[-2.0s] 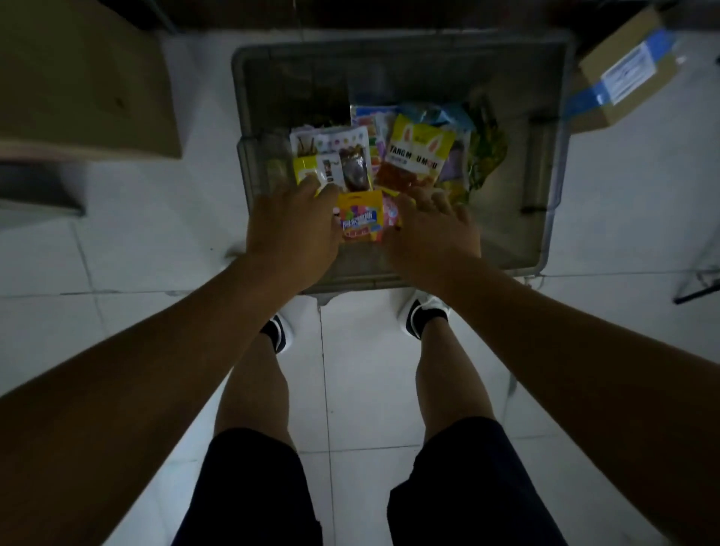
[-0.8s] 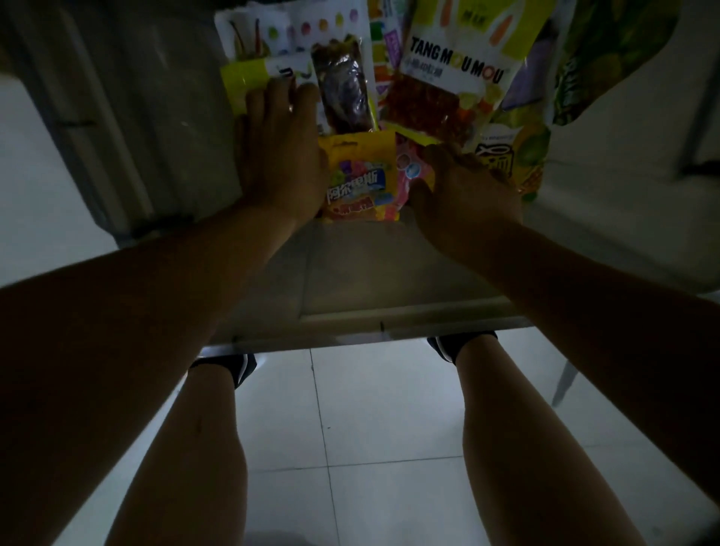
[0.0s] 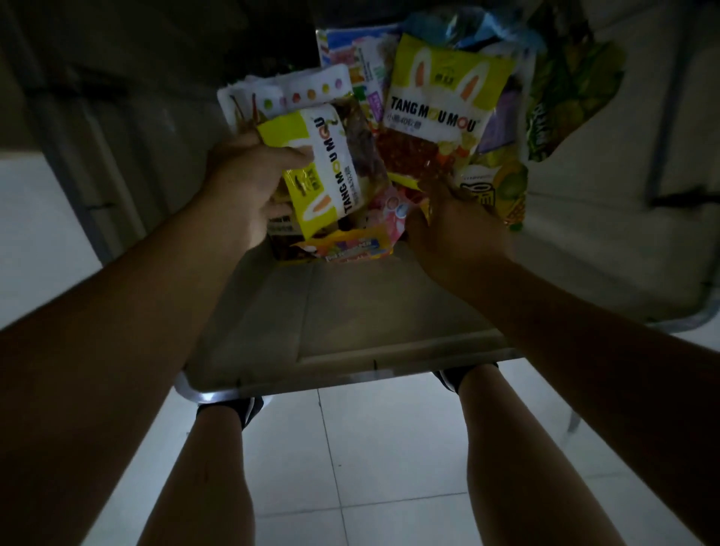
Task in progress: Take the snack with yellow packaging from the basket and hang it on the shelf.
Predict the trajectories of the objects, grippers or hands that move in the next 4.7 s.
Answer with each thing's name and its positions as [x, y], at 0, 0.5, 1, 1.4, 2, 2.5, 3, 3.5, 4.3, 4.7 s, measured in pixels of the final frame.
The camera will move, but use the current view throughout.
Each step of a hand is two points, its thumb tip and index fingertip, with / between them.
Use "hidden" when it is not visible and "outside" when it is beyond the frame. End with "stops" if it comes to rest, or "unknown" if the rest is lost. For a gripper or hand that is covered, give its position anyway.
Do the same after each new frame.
yellow cola gummy bag: [326, 167] [324, 136] [294, 132] [250, 138] hidden hidden hidden hidden hidden hidden
yellow bear gummy bag: [436, 115] [435, 115] [427, 118] [419, 122] outside hidden hidden hidden hidden hidden
left hand: [315, 156]/[309, 141] [322, 164]/[318, 145] [287, 154]/[282, 141] [252, 151]/[244, 135] unknown
right hand: [413, 202]/[424, 173] [434, 148]/[476, 99] [446, 108]/[470, 86] [441, 118]/[434, 114] unknown

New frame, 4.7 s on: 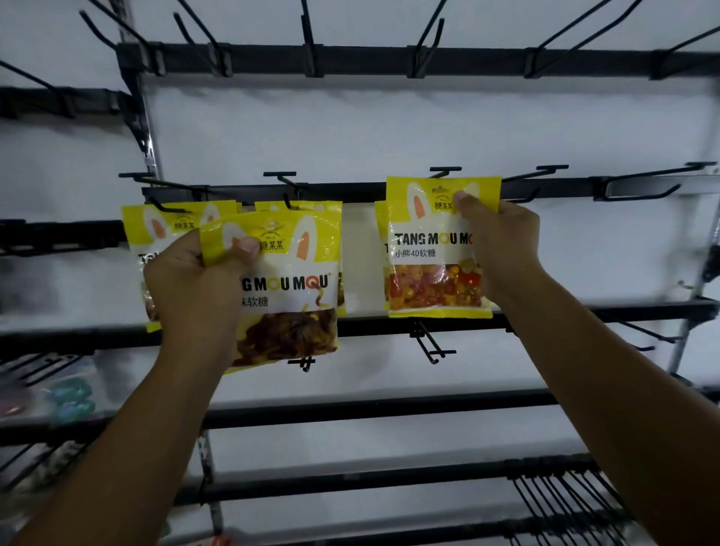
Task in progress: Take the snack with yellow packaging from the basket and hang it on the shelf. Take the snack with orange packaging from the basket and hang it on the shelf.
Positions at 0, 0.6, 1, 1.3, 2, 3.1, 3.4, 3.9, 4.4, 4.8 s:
yellow cola gummy bag: [278, 288] [284, 292] [295, 294] [290, 303] [284, 271] [292, 262] [289, 259] [292, 251] [292, 251] hidden
yellow bear gummy bag: [441, 245] [442, 254] [427, 253] [432, 253] [430, 252] [430, 252] [430, 252] [430, 252] [430, 252] hidden
left hand: [254, 234]/[253, 232] [266, 237]/[264, 231] [276, 241]/[275, 241] [265, 252]/[264, 247] [249, 212]/[246, 219] [281, 207]/[279, 220] [281, 212]/[265, 216] [318, 331]/[302, 298] [322, 509]/[314, 465] outside
right hand: [456, 193]/[456, 207] [450, 199]/[464, 213] [438, 206]/[440, 224] [432, 229]/[463, 203] [374, 290]/[385, 257] [365, 296]/[375, 276] [369, 297]/[377, 263] [355, 345]/[364, 313] [344, 476]/[352, 432] outside

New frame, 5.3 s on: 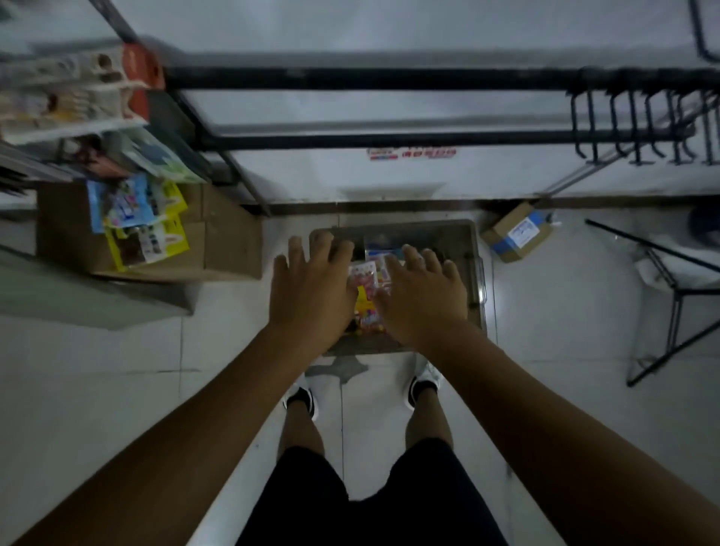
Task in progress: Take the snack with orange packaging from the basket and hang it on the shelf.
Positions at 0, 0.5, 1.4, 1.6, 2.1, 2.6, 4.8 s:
orange candy bag: [369, 315] [369, 315] [369, 315] [369, 315] [370, 313] [355, 305] [327, 223]
left hand: [349, 278]/[344, 239] [362, 301]/[354, 276] [353, 319]/[351, 314] [362, 321]/[355, 307] [366, 316]/[361, 310] [350, 311]/[346, 309] [315, 225]/[311, 220]
right hand: [376, 284]/[387, 246] [375, 307]/[384, 283] [377, 319]/[382, 306] [381, 316]/[386, 305] [381, 310]/[387, 302] [387, 303]/[386, 297] unknown

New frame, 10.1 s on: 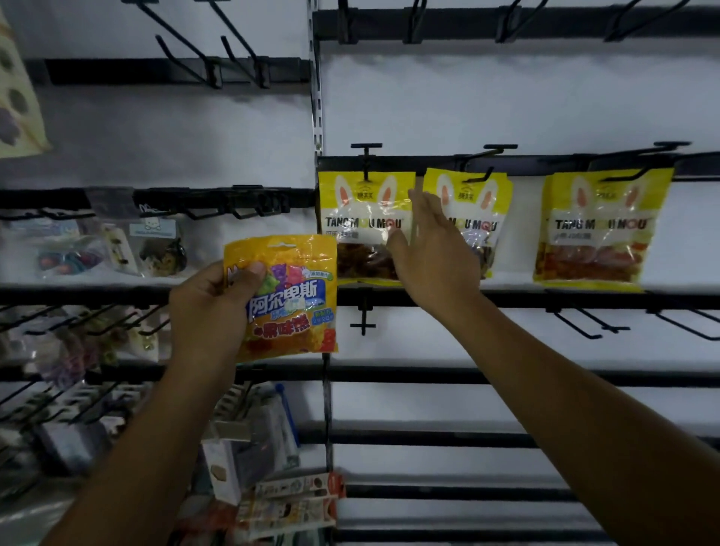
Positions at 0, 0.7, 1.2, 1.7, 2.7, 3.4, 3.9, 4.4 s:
orange candy bag: [283, 296] [572, 292] [715, 234] outside outside [691, 218] [667, 217] [661, 224]
left hand: [259, 261]/[266, 271] [582, 256]/[593, 258] outside outside outside [718, 171]/[695, 179] [679, 169]/[664, 171] [666, 166]/[651, 170]
right hand: [395, 226]/[412, 187] [680, 301]/[664, 286] outside outside outside outside outside outside

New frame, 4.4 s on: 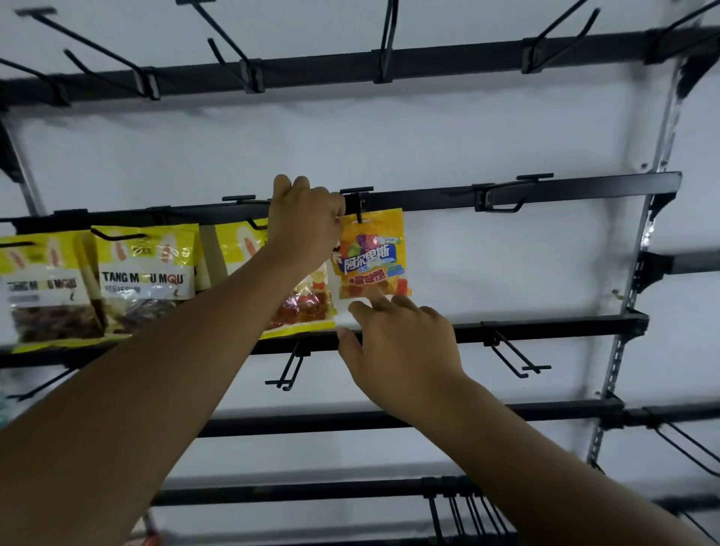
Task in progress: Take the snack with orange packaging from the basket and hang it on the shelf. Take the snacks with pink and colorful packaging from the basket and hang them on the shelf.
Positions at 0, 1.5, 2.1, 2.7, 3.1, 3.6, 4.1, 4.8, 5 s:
left hand: [330, 208]/[333, 211] [206, 534]/[209, 494] outside outside outside outside outside outside outside
right hand: [346, 330]/[359, 322] [227, 526]/[256, 480] outside outside outside outside outside outside outside

